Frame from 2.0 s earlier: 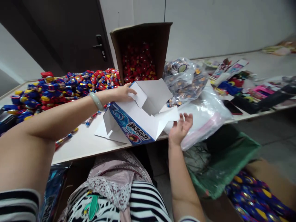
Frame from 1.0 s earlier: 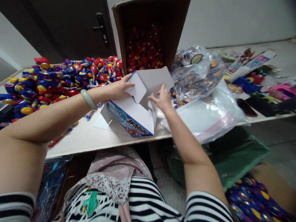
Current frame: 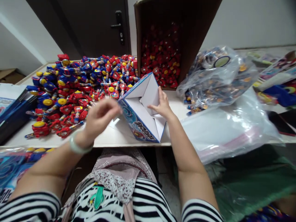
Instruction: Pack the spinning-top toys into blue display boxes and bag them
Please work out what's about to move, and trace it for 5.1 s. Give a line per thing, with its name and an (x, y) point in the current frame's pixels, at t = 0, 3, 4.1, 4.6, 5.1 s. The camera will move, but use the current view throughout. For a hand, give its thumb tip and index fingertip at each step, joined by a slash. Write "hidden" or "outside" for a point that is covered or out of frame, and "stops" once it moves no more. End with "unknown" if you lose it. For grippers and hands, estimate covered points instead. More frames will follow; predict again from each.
blue and white display box: (143, 111) (119, 97) stops
light blue cardboard insert: hidden (123, 114) (123, 122) (118, 120) (118, 120)
red spinning-top toy: hidden hidden hidden (101, 103) (106, 95)
left hand: (121, 108)/(120, 111) (108, 110)/(115, 113) (125, 115)/(127, 111) (97, 105)/(95, 102) (100, 110)/(98, 111)
right hand: (146, 106)/(157, 86) (147, 114)/(142, 111) unknown

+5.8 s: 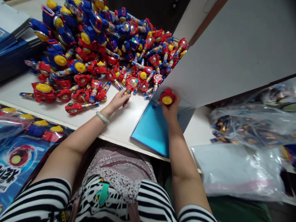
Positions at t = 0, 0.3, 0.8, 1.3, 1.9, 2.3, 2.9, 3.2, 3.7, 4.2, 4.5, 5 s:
red spinning-top toy: (166, 99) (166, 99) (157, 103) stops
red spinning-top toy: (131, 84) (139, 91) (141, 94) (165, 109) (154, 115) stops
red spinning-top toy: hidden hidden hidden (120, 74) (123, 80) (161, 113) (158, 133) (151, 129) (152, 126) stops
red spinning-top toy: (78, 108) (78, 108) (78, 108) (78, 108) (78, 108) (78, 108) (83, 109) (112, 115) (156, 156) (159, 153) (157, 150) (151, 142)
left hand: (131, 95)/(127, 95) (144, 110)/(136, 102) (142, 107)/(139, 107) (124, 90)/(124, 82) (124, 94)/(123, 84) (143, 135)/(149, 113) (96, 110)/(88, 108) (111, 113)/(110, 107) (144, 172)/(146, 169) (138, 139)/(140, 129) (137, 137)/(139, 128) (138, 136)/(140, 127)
right hand: (159, 100)/(169, 91) (159, 101)/(169, 92) (154, 107)/(165, 91) (156, 112)/(174, 103) (151, 118)/(155, 108) (153, 130)/(180, 107) (152, 135)/(162, 127) (151, 134)/(154, 122) (159, 161)/(153, 135) (151, 150)/(165, 146) (151, 148)/(167, 146) (149, 145)/(154, 135)

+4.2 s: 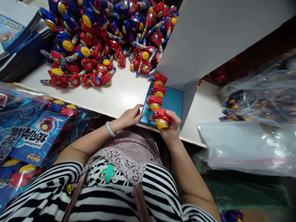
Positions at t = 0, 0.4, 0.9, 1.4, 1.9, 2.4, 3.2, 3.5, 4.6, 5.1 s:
red spinning-top toy: (160, 118) (159, 116) (154, 115) (173, 110) (133, 99) (130, 96) stops
red spinning-top toy: hidden hidden hidden hidden hidden hidden (115, 95) (126, 100) (155, 114) (155, 114)
left hand: (142, 116)/(144, 107) (141, 113)/(144, 106) (142, 113)/(144, 106) (142, 113)/(145, 105) (115, 88)/(112, 81) (108, 79)/(108, 76) (120, 78)/(117, 81) (109, 65)/(109, 71) (78, 58)/(79, 55) unknown
right hand: (155, 121)/(166, 112) (154, 120)/(167, 111) (153, 120)/(157, 108) (162, 116)/(183, 102) (133, 103)/(138, 88) (127, 99)/(134, 85) (114, 102)/(119, 72) unknown

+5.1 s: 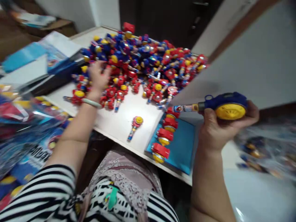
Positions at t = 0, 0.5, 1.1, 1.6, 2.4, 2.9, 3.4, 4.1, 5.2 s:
blue spinning-top toy: (222, 107) (192, 122) (194, 120) (189, 122) stops
blue spinning-top toy: hidden (99, 68) (167, 92) (183, 105) (202, 136) hidden hidden (203, 130) (203, 130)
blue spinning-top toy: hidden hidden hidden hidden hidden (109, 52) (154, 77) (202, 146) hidden
blue spinning-top toy: hidden hidden hidden hidden hidden hidden hidden (137, 71) (169, 89)
right hand: (202, 107)/(242, 100) (188, 126)/(196, 115) (192, 127)/(198, 113) (193, 129)/(217, 111) (201, 139)/(203, 128) unknown

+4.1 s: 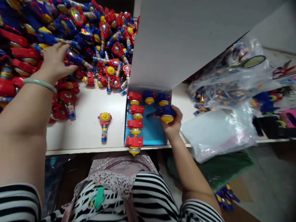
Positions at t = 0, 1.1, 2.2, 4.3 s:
blue spinning-top toy: (165, 114) hidden (150, 112) (150, 112)
blue spinning-top toy: (72, 57) (100, 70) (170, 115) (163, 110)
blue spinning-top toy: hidden hidden (77, 72) (161, 124)
left hand: (78, 68)/(68, 46) (110, 74)/(98, 65) (84, 88)/(74, 75) outside/(1, 72)
right hand: (159, 117)/(171, 106) (108, 92)/(94, 51) (167, 118)/(172, 108) (155, 129)/(168, 119)

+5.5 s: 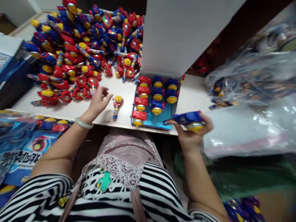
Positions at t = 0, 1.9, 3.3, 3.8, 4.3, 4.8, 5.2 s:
blue and white display box: (159, 83) (159, 83) (159, 83) (159, 83) (159, 83) (159, 83) (159, 96)
red spinning-top toy: (117, 103) (180, 107) (176, 108) stops
red spinning-top toy: hidden hidden (142, 80) (216, 107) (181, 127) (177, 124) (177, 124)
left hand: (115, 93)/(110, 90) (145, 125)/(149, 112) (122, 94)/(126, 91) (138, 100)/(141, 93) (156, 125)/(162, 118) (138, 61)/(137, 52) (147, 42)/(147, 66)

